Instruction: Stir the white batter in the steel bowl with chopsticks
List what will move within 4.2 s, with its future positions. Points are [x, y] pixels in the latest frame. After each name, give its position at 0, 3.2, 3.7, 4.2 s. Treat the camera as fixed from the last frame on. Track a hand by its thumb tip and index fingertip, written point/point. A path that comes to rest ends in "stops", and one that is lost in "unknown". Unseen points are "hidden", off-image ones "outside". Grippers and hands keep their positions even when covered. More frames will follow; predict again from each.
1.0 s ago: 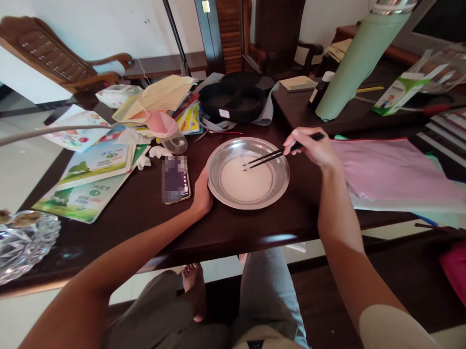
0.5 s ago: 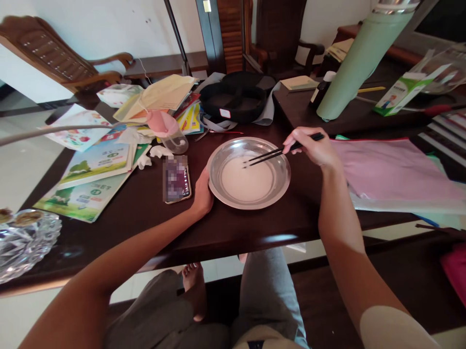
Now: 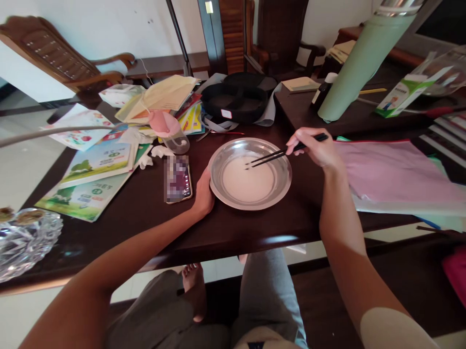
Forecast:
pair of black chopsticks: [285, 152] [278, 163] [280, 162] [283, 162]
right hand: [292, 130]/[287, 146] [281, 140]/[284, 156] [284, 139]/[286, 156] [287, 138]/[290, 156]

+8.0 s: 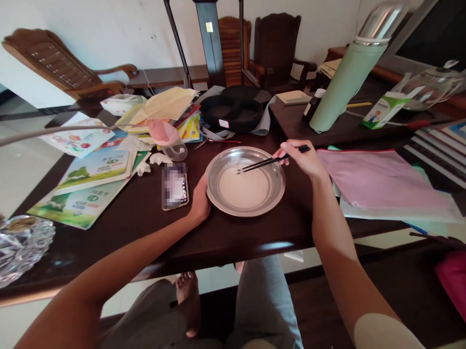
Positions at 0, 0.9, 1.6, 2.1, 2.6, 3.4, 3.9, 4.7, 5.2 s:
pair of black chopsticks: [273, 160] [264, 165] [283, 161] [284, 160] [281, 159] [268, 167] [270, 169] [283, 161] [285, 161]
right hand: [278, 144]/[279, 159] [270, 149]/[272, 164] [290, 138]/[289, 158] [290, 136]/[291, 156] [288, 136]/[288, 156] [276, 149]/[277, 164] [277, 150]/[278, 164] [291, 137]/[291, 157] [290, 137]/[291, 157]

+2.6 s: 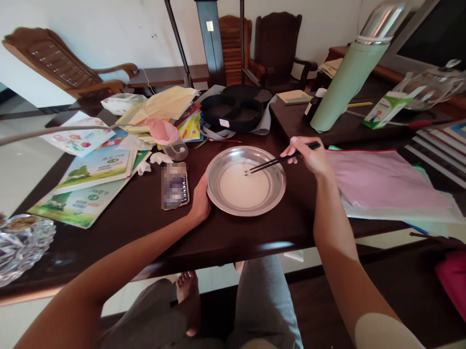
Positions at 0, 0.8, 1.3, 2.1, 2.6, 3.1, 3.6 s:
pair of black chopsticks: [282, 159] [269, 166] [270, 168] [284, 161] stops
right hand: [289, 136]/[289, 156] [277, 148]/[278, 163] [278, 149]/[279, 164] [292, 137]/[292, 156] stops

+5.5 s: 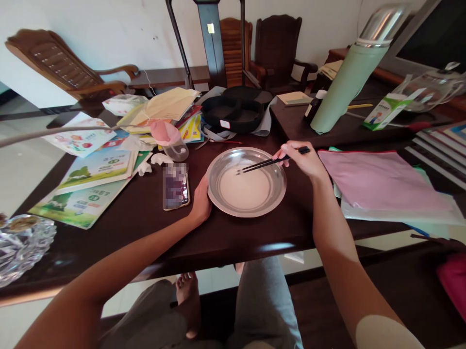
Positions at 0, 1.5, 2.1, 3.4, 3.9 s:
pair of black chopsticks: [273, 161] [279, 161] [285, 167] [276, 163] [278, 160]
right hand: [279, 145]/[280, 160] [285, 143]/[286, 159] [291, 142]/[292, 161] [283, 144]/[283, 160] [284, 142]/[285, 159]

